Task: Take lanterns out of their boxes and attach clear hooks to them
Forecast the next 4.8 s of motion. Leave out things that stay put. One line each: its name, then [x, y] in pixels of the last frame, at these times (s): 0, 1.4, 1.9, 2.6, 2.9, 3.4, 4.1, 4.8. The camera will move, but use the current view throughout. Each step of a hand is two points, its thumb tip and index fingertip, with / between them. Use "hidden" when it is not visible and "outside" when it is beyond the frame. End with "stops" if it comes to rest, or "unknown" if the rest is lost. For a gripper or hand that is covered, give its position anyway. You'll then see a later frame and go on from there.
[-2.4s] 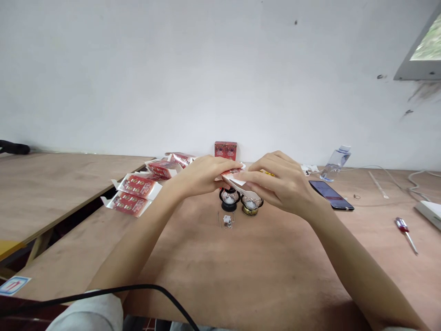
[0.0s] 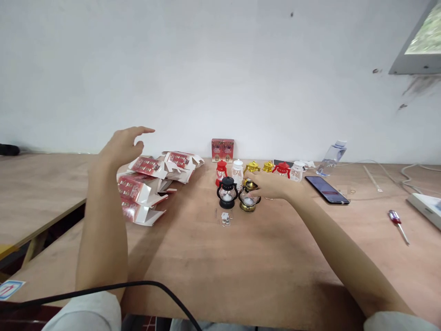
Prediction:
bronze mini lantern: [249, 195] [251, 163] [250, 214] [237, 219] [237, 213] [229, 204] [234, 211] [234, 213]
left hand: [141, 141]/[154, 132] [241, 189]/[243, 158] [249, 220]/[252, 204] [227, 217]/[239, 210] [231, 214]/[236, 203] [232, 210]/[229, 198] [232, 214]/[235, 205] [229, 214]/[235, 206]
right hand: [247, 196]/[249, 189] [259, 150]/[250, 163] [260, 200]/[258, 200] [249, 223]/[251, 227] [253, 216]/[254, 221] [250, 214]/[248, 220] [247, 221]/[243, 223] [247, 219]/[246, 225]

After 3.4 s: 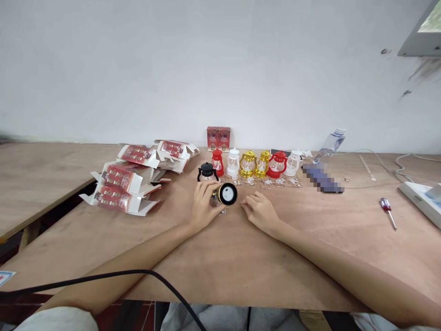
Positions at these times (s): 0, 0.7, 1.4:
bronze mini lantern: [223, 194] [228, 200] [229, 202]
left hand: [227, 199]/[223, 187] [226, 204]/[229, 194] [223, 203]/[230, 196]

